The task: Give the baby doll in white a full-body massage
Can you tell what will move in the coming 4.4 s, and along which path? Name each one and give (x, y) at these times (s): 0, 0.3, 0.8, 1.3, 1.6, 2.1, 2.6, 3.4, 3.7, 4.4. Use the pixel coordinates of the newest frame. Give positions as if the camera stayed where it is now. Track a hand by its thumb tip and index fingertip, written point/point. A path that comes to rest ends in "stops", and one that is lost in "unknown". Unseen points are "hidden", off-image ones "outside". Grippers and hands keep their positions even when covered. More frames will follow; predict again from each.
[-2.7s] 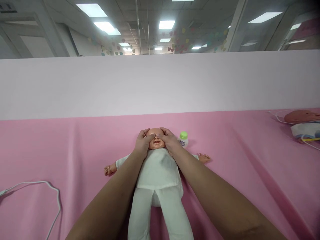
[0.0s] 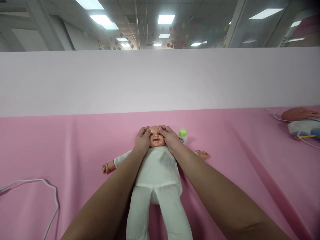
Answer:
baby doll in white: (157, 174) (157, 174) (156, 171) (157, 170) (157, 170) (157, 169) stops
left hand: (150, 130)/(150, 128) (151, 131)/(150, 126) (155, 135)/(148, 125) (155, 138)/(147, 125) (155, 137)/(148, 125) (150, 133)/(147, 126) stops
right hand: (160, 128)/(159, 126) (160, 131)/(160, 125) (156, 134)/(161, 124) (153, 139)/(161, 124) (154, 137)/(161, 124) (159, 132)/(159, 124) stops

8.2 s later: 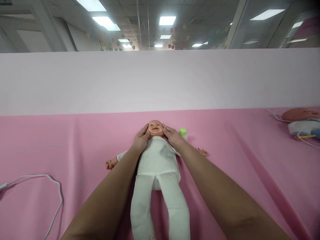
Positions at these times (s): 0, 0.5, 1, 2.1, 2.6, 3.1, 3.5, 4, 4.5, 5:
left hand: (150, 130)/(148, 124) (156, 134)/(148, 124) (151, 131)/(148, 124) (146, 127)/(145, 126) (177, 130)/(178, 134) (180, 128)/(183, 136) (149, 141)/(157, 144) (129, 143)/(150, 142) (132, 144)/(149, 142) (131, 144)/(143, 141)
right hand: (162, 127)/(160, 123) (155, 135)/(161, 124) (159, 131)/(161, 123) (181, 131)/(175, 125) (183, 143)/(177, 129) (180, 142)/(178, 128) (178, 146)/(172, 129) (138, 190)/(140, 157) (130, 215)/(131, 167) (135, 208)/(137, 161)

